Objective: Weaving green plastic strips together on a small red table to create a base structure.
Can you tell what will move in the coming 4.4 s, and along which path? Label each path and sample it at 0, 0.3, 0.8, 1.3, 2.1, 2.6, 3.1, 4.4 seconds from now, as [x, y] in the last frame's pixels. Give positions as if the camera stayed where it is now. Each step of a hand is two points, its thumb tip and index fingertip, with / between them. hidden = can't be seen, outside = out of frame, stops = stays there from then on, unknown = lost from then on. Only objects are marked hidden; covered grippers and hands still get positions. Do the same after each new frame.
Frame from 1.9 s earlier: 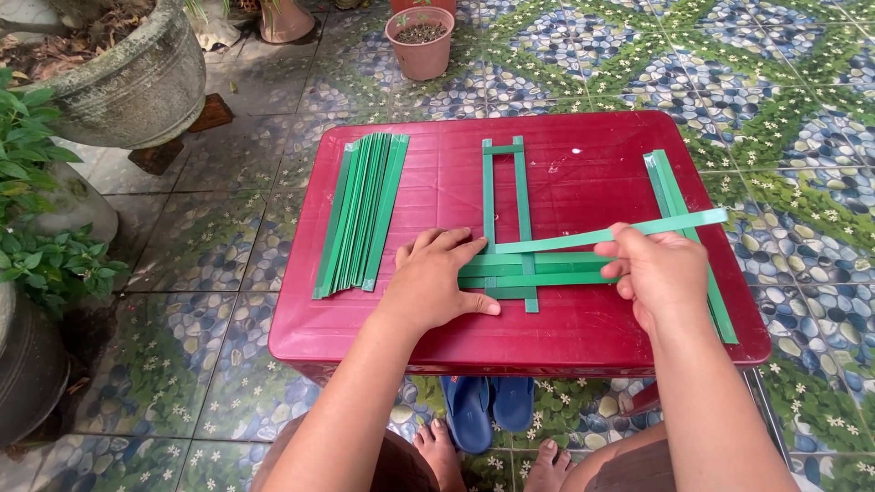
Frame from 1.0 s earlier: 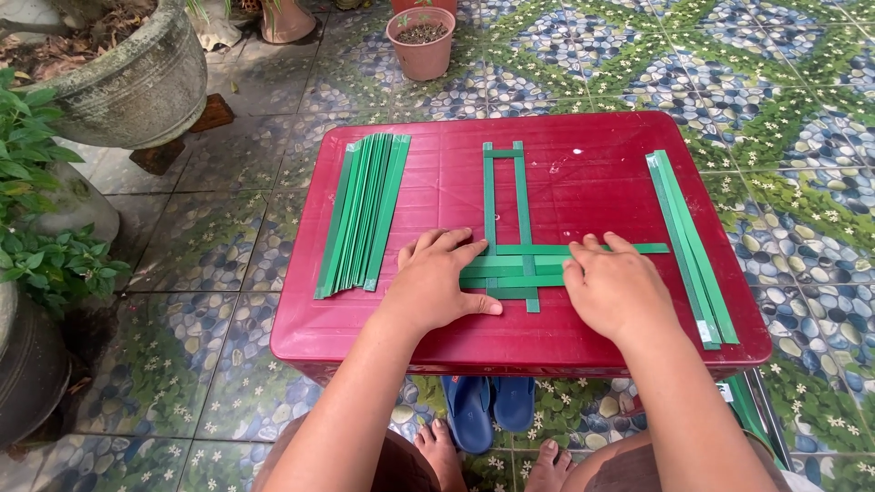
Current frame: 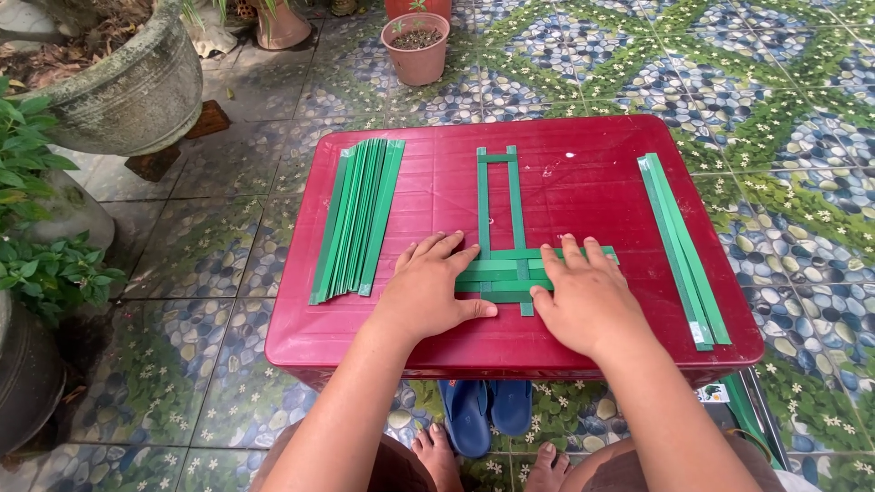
right hand: [536, 290]/[547, 253] [531, 291]/[541, 252] [524, 287]/[542, 247] [536, 277]/[584, 235] [645, 255]/[627, 236] [641, 261]/[630, 245] [614, 288]/[622, 264] [604, 260]/[607, 238]

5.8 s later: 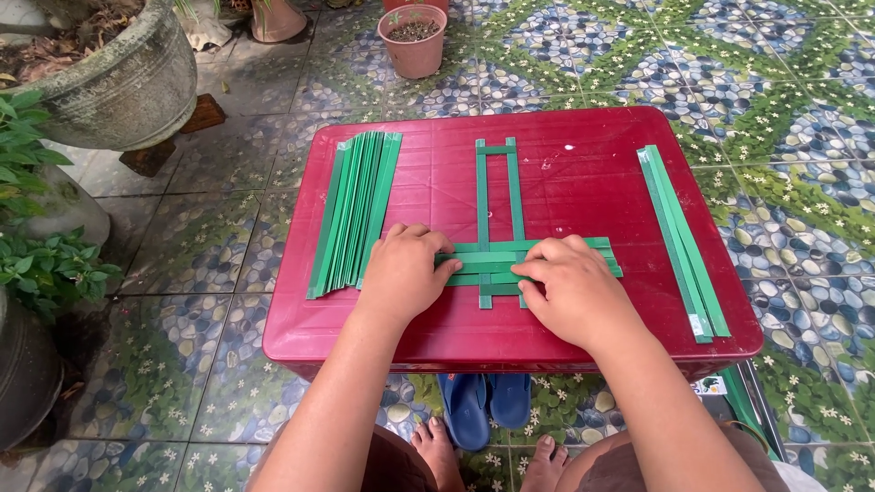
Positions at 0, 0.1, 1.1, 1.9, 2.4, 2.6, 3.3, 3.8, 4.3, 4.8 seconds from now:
left hand: [451, 263]/[449, 252] [451, 265]/[449, 254] [463, 263]/[457, 257] [470, 270]/[460, 264] [462, 255]/[464, 246] [463, 256]/[463, 250] [467, 269]/[466, 261] [469, 261]/[458, 254] [473, 259]/[463, 245] [454, 256]/[449, 250]

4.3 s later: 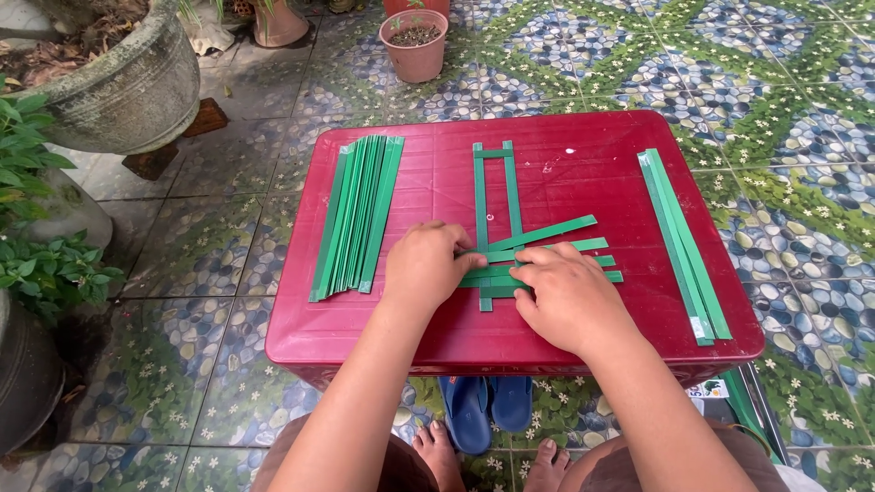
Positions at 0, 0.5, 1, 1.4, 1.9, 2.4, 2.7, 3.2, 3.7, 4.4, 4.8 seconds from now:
green plastic strip: [499, 245] [495, 243] [495, 243] [495, 243] [495, 243] [495, 243] [495, 243] [491, 234] [489, 237] [480, 234] [480, 231]
light green plastic strip: [505, 254] [498, 256] [466, 253] [389, 236] [624, 229] [650, 228] [639, 229] [593, 239] [532, 256] [511, 254] [506, 256]
left hand: [474, 262]/[464, 248] [455, 259]/[451, 253] [412, 258]/[413, 256] [344, 246]/[347, 248] [497, 273]/[497, 233] [460, 279]/[471, 262] [472, 290]/[471, 259] [471, 294]/[472, 254] [473, 294]/[475, 264] [473, 287]/[474, 264] [463, 267]/[460, 252]
right hand: [522, 290]/[518, 285] [523, 291]/[518, 283] [523, 291]/[517, 283] [522, 292]/[518, 280] [621, 202]/[597, 210] [680, 191]/[643, 218] [663, 194]/[628, 220] [609, 214]/[591, 224] [605, 243]/[603, 245] [595, 248]/[597, 232] [594, 255]/[591, 243]

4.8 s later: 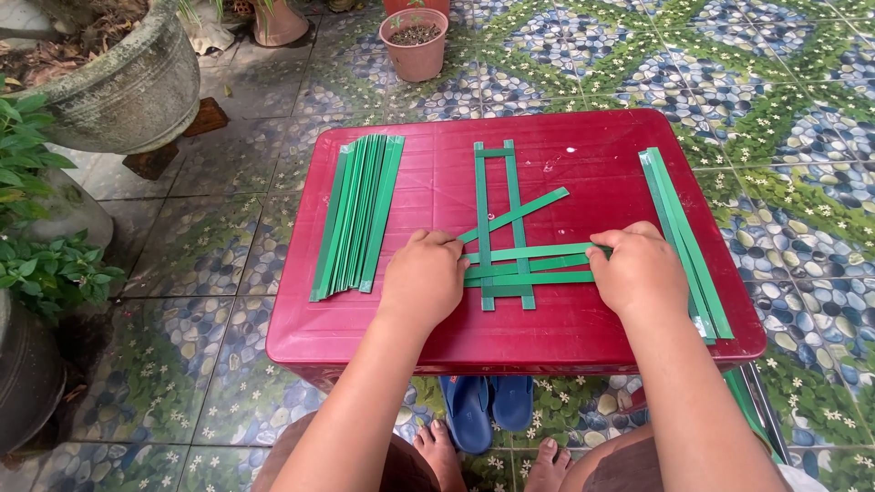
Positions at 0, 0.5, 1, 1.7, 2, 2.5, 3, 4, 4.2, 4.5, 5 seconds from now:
green plastic strip: hidden hidden hidden hidden hidden hidden hidden hidden hidden [388, 182] [379, 204]
left hand: [464, 266]/[462, 250] [479, 269]/[469, 235] [477, 273]/[479, 249] [470, 277]/[471, 265] [470, 279]/[471, 267] [473, 280]/[472, 267] [487, 300]/[474, 265] [465, 271]/[472, 263] [467, 269]/[472, 262] [402, 244]/[387, 230] [368, 253]/[362, 240]
right hand: [595, 253]/[593, 242] [591, 256]/[588, 242] [589, 259]/[586, 244] [564, 289]/[574, 267] [564, 287]/[570, 266] [558, 284]/[566, 263] [559, 284]/[566, 264] [552, 284]/[558, 260] [552, 284]/[557, 260] [553, 279]/[558, 254] [558, 270]/[561, 250]

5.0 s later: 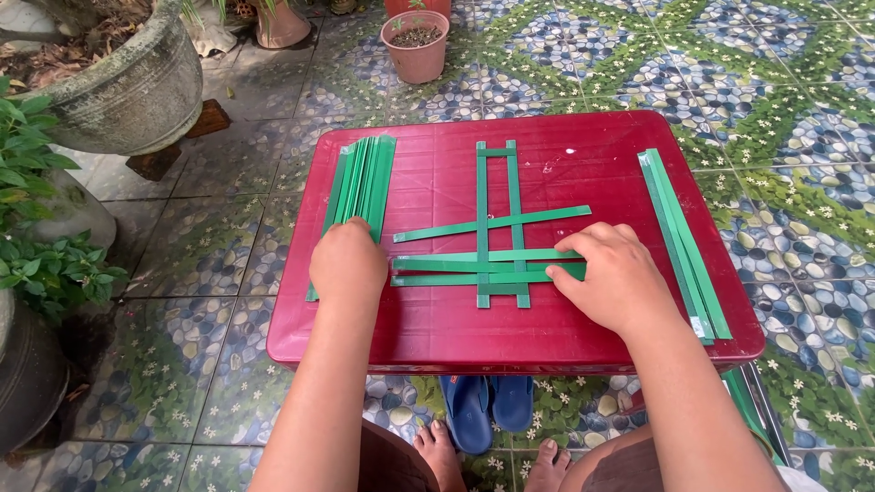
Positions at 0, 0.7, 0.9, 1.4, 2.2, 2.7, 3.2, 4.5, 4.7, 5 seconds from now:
green plastic strip: [379, 205] [383, 203] [388, 207] [469, 209] [528, 223] [427, 213] [421, 226] [496, 242] stops
woven green strip frame: [499, 224] [499, 224] [499, 224] [499, 224] [499, 224] [499, 224] [518, 221] [507, 224] stops
left hand: [367, 253]/[362, 241] [379, 249]/[370, 238] [375, 240]/[371, 234] [423, 223]/[412, 215] [452, 230]/[436, 220] [342, 193]/[353, 197] [341, 197]/[346, 200] [444, 253]/[427, 237] [459, 263]/[459, 252] [458, 256]/[457, 244]
right hand: [556, 271]/[559, 251] [556, 271]/[559, 253] [555, 269]/[559, 251] [562, 247]/[568, 222] [637, 202]/[625, 200] [557, 254]/[558, 235] [530, 295]/[525, 281] [528, 305]/[527, 281] stops

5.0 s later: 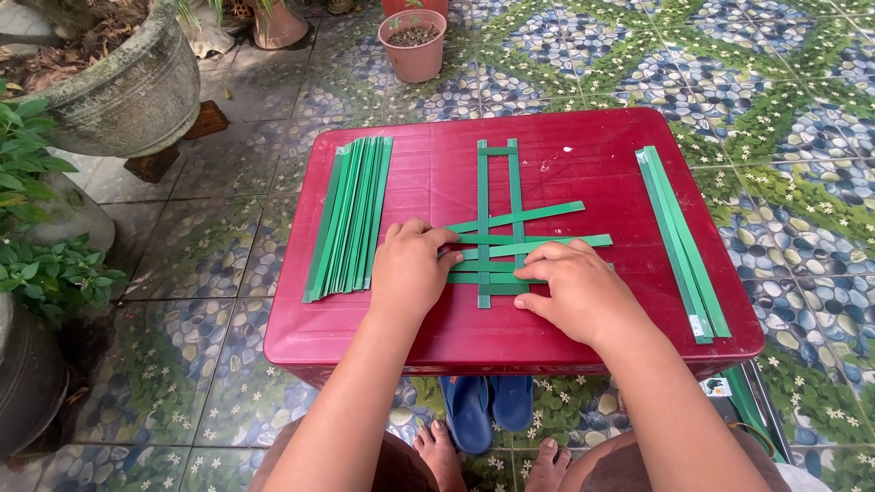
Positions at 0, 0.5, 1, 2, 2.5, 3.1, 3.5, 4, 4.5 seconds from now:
left hand: [453, 255]/[453, 243] [453, 258]/[455, 254] [461, 275]/[468, 265] [392, 261]/[385, 253] [399, 268]/[393, 255] [400, 269]/[396, 253] [408, 271]/[399, 251] [413, 273]/[406, 254] [438, 288]/[441, 262]
right hand: [524, 303]/[522, 279] [522, 303]/[520, 271] [522, 300]/[532, 262] [615, 257]/[611, 249] [613, 269]/[609, 249] [600, 267]/[602, 246] [596, 265]/[603, 242] [583, 268]/[598, 243] [561, 285]/[565, 253]

